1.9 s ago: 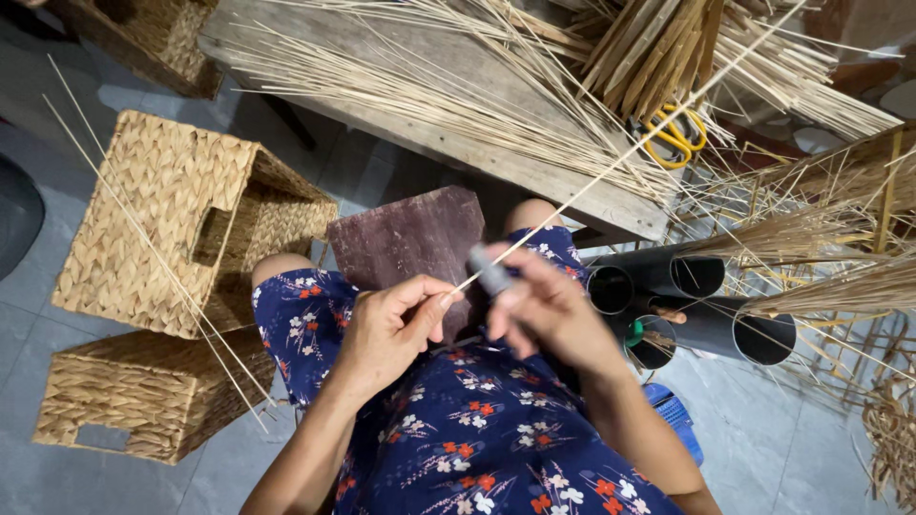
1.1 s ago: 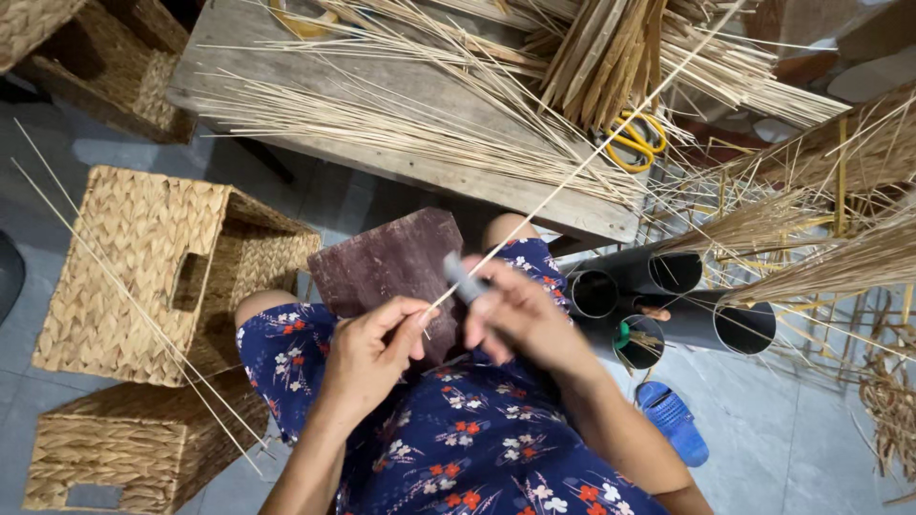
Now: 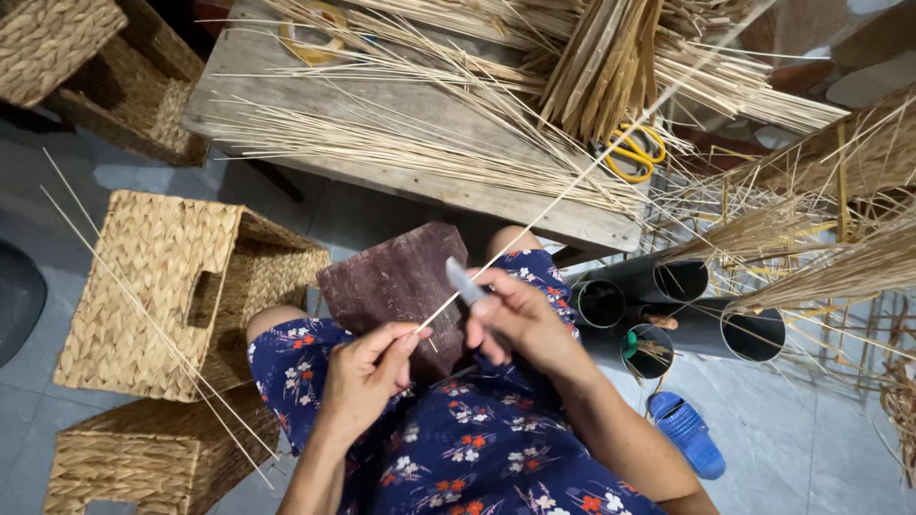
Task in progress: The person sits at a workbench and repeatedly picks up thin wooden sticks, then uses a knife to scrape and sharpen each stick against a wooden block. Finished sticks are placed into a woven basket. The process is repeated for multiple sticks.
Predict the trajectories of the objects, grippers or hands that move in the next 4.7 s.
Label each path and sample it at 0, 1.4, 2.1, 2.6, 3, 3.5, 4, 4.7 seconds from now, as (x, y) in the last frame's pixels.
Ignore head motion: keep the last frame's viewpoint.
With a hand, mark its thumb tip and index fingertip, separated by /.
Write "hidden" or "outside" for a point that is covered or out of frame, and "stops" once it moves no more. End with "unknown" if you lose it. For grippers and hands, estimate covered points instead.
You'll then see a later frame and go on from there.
knife with black handle: (484, 315) (604, 283) (599, 296) (463, 344) (521, 304) (472, 342) (470, 336) (523, 307)
thin wooden stick: (594, 164) (519, 266) (482, 187) (593, 168) (580, 186) (571, 177) (475, 271) (542, 209)
left hand: (412, 337)/(426, 328) (305, 402)/(320, 388) (322, 367)/(335, 353) (413, 331)/(426, 329) (397, 341)/(411, 338) (418, 333)/(437, 334) (419, 322)/(415, 312) (413, 334)/(422, 334)
right hand: (478, 305)/(462, 283) (599, 245)/(589, 220) (589, 254)/(581, 220) (450, 334)/(428, 304) (511, 283)/(493, 256) (463, 332)/(440, 299) (459, 328)/(438, 295) (504, 283)/(486, 256)

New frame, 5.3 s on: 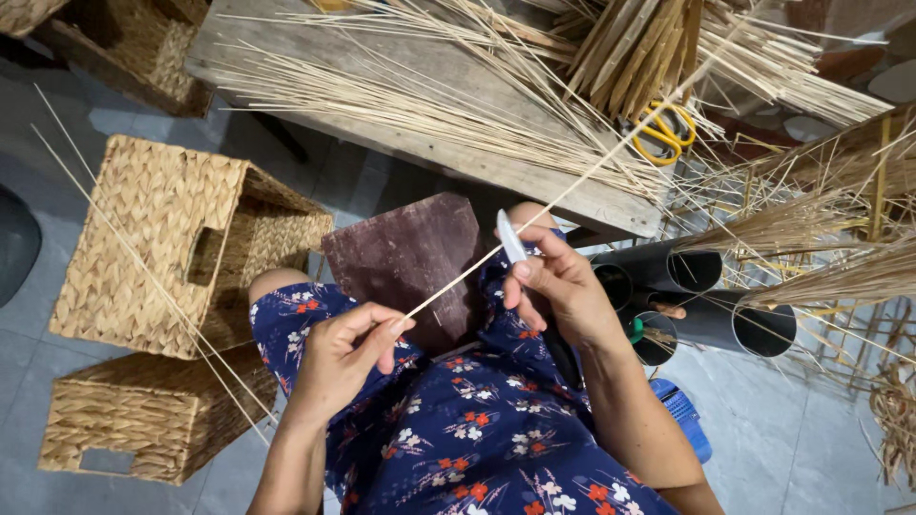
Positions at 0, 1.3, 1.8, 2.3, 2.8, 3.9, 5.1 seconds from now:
knife with black handle: (532, 289) (557, 273) (595, 266) (591, 278) (514, 294) (491, 309) (516, 295)
thin wooden stick: (580, 182) (534, 230) (526, 244) (481, 253) (591, 176) (622, 152) (570, 187)
left hand: (400, 322)/(411, 324) (390, 330)/(402, 322) (348, 346)/(363, 338) (357, 341)/(371, 331) (418, 311)/(425, 309) (438, 300)/(445, 294) (428, 306)/(432, 301)
right hand: (518, 266)/(502, 238) (542, 247)/(531, 220) (590, 232)/(581, 205) (581, 239)/(574, 200) (499, 278)/(483, 251) (481, 300)/(462, 275) (503, 278)/(485, 254)

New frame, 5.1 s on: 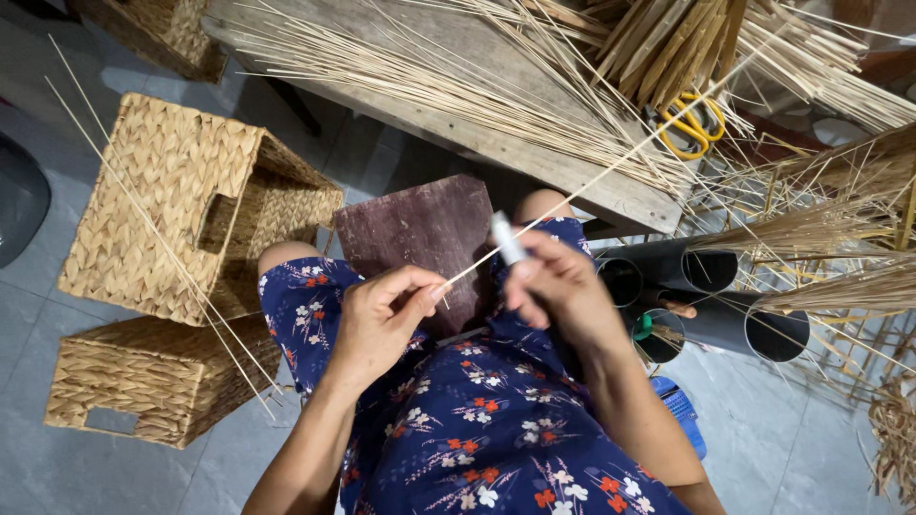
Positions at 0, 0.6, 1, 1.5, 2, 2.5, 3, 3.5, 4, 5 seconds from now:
knife with black handle: (530, 283) (568, 269) (653, 256) (594, 258) (565, 276) (540, 285) (521, 295) (524, 295) (520, 295) (518, 309)
thin wooden stick: (601, 175) (553, 223) (481, 242) (86, 195) (126, 231) (155, 236) stops
left hand: (440, 288)/(444, 284) (413, 302)/(419, 295) (334, 313)/(340, 313) (181, 302)/(179, 298) (202, 300)/(194, 298) (193, 307)/(180, 304) (391, 166)/(390, 160) (501, 114)/(502, 105) (505, 95)/(509, 92) (626, 135)/(645, 130)
right hand: (518, 265)/(500, 240) (558, 243)/(546, 222) (662, 205)/(662, 185) (593, 215)/(582, 201) (558, 235)/(548, 229) (529, 253)/(516, 242) (512, 268)/(489, 254) (517, 268)/(486, 253) (515, 270)/(482, 258) (505, 272)/(489, 270)

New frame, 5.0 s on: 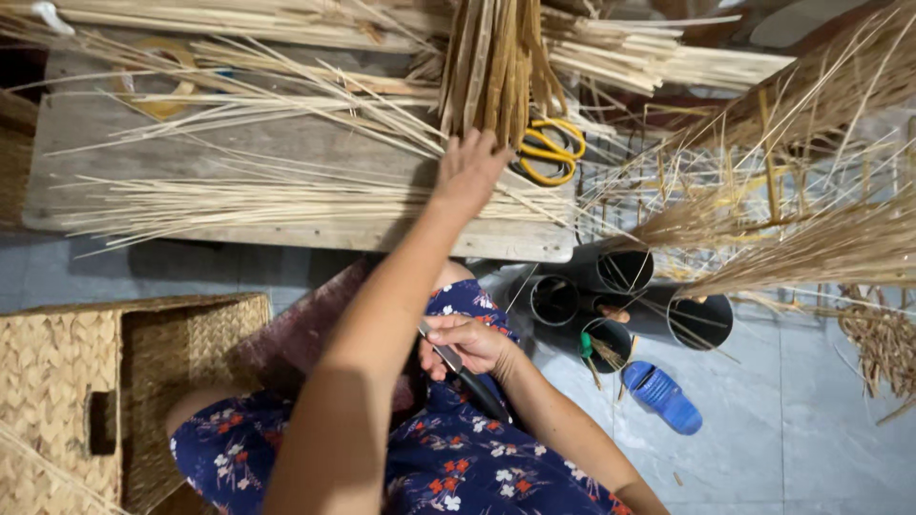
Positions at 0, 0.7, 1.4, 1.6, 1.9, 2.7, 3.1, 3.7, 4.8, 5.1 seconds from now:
knife with black handle: (455, 365) (450, 352) (418, 371) (460, 343) (551, 312) (423, 386) (515, 329) (417, 399) (484, 360) (466, 368)
thin wooden stick: hidden (426, 180) (430, 262) (437, 287) (428, 324) (455, 248) (452, 299) (409, 324) (448, 288) (450, 283)
left hand: (497, 163)/(514, 152) (394, 209)/(408, 187) (354, 397)/(372, 391) (342, 420)/(361, 412) (315, 443)/(336, 436) (348, 404)/(352, 393) (335, 430)/(343, 421) (361, 398)/(365, 385) (355, 405)/(362, 400) (350, 410)/(356, 400)
right hand: (431, 333)/(414, 336) (426, 326)/(402, 324) (398, 360)/(375, 334) (440, 321)/(423, 296) (542, 259)/(532, 231) (406, 374)/(385, 341) (497, 288)/(484, 258) (404, 393)/(378, 362) (455, 343)/(436, 310) (444, 345)/(426, 306)

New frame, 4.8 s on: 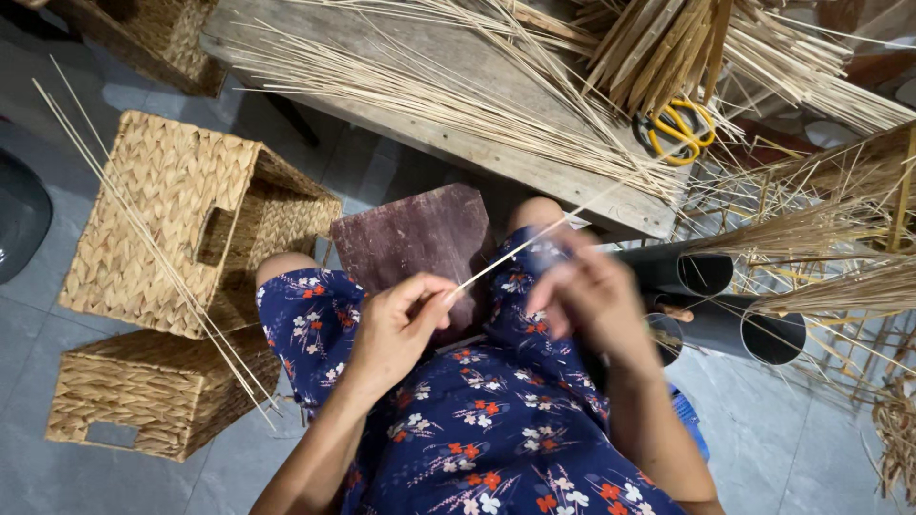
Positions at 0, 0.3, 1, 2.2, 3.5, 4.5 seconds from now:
knife with black handle: (580, 293) (565, 292) (603, 271) (562, 278) (569, 273) (520, 291)
thin wooden stick: (575, 213) (581, 208) (612, 207) (595, 188) (606, 190) (579, 193)
left hand: (453, 293)/(458, 292) (448, 294)/(454, 289) (429, 304)/(433, 302) (443, 297)/(445, 294) (441, 297)/(440, 281) (434, 296)/(441, 275)
right hand: (559, 269)/(546, 237) (554, 264)/(543, 227) (601, 231)/(586, 209) (549, 248)/(535, 220) (559, 241)/(549, 217) (514, 267)/(499, 245)

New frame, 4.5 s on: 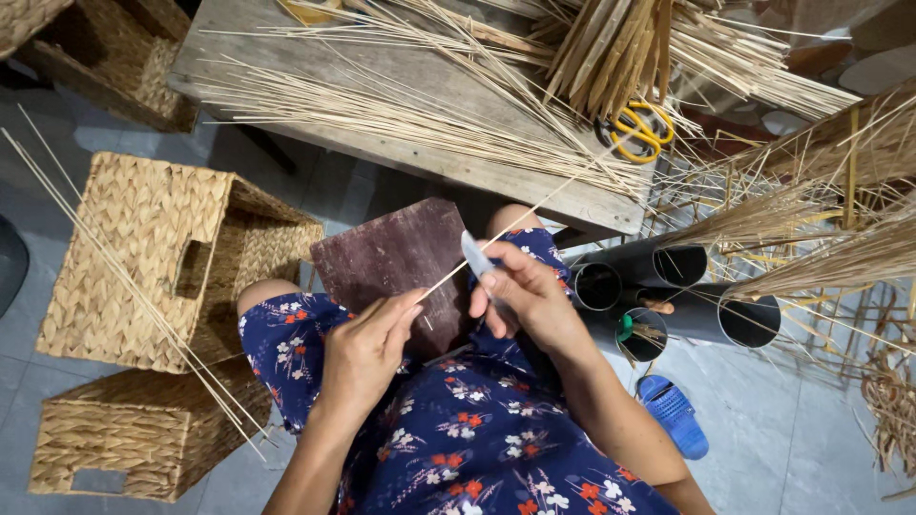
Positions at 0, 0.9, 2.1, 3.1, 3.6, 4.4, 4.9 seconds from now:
knife with black handle: (498, 298) (576, 277) (533, 275) (553, 274) (523, 300) (512, 300) (502, 304)
thin wooden stick: (544, 199) (467, 265) (480, 255) (489, 259) (448, 257) (542, 207) (590, 161)
left hand: (413, 310)/(419, 289) (377, 329)/(382, 301) (394, 332)/(415, 337) (383, 345)/(404, 352) (387, 329)/(407, 328) (416, 316)/(432, 321) (436, 306)/(453, 304)
right hand: (490, 275)/(474, 255) (566, 232)/(557, 209) (525, 247)/(508, 222) (542, 241)/(530, 224) (513, 288)/(493, 246) (500, 276)/(484, 256) (500, 286)/(482, 255)

